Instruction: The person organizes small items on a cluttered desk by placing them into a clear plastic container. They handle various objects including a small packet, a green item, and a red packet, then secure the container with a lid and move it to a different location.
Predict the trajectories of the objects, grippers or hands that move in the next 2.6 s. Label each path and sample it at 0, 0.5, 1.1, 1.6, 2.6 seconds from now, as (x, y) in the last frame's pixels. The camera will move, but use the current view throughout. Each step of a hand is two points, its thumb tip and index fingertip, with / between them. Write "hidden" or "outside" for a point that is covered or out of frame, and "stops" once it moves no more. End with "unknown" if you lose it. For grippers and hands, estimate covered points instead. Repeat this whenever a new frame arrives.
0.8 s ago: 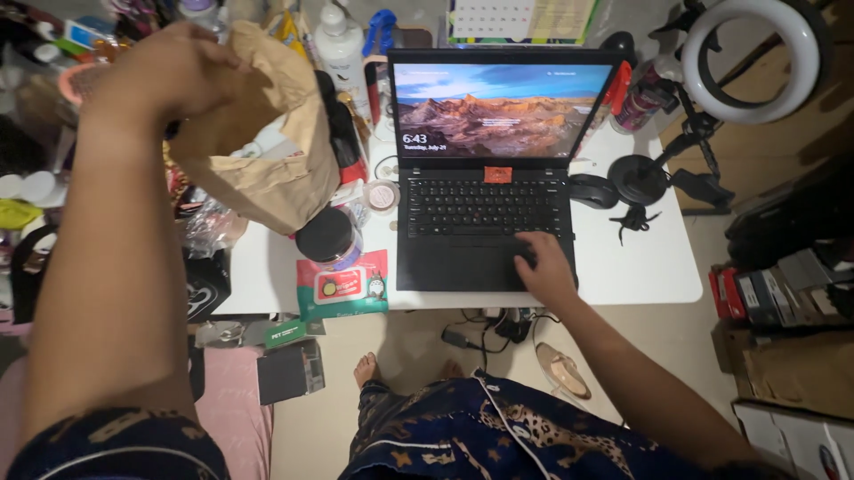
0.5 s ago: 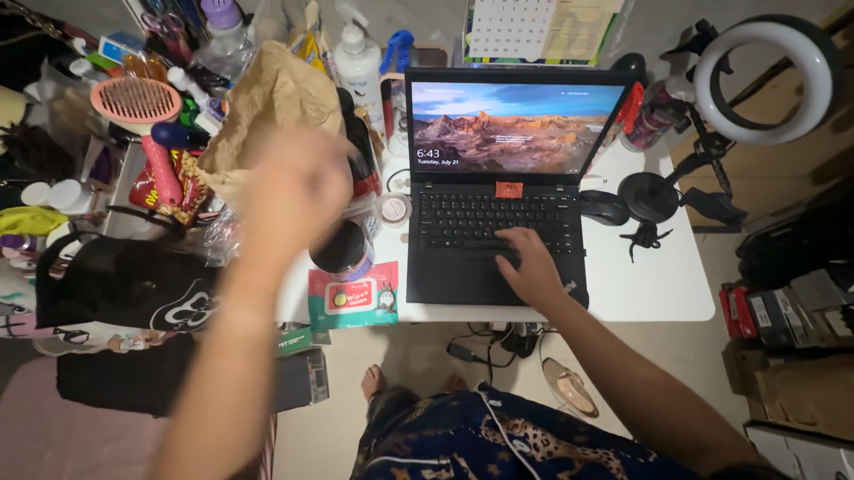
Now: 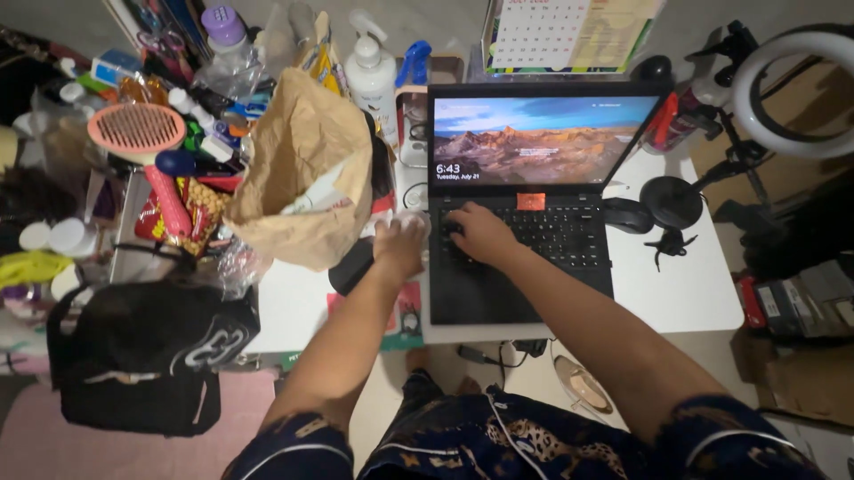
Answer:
thin black cable: (414, 195) (422, 193) (441, 101) (652, 33) (798, 55)
left hand: (421, 255)/(421, 224) (413, 281)/(408, 262) (448, 258)/(443, 227) (487, 121)/(494, 70) (443, 101)/(437, 87)
right hand: (453, 238)/(449, 220) (435, 221)/(439, 221) (435, 125)/(449, 127) outside/(679, 4) (834, 29)/(822, 42)

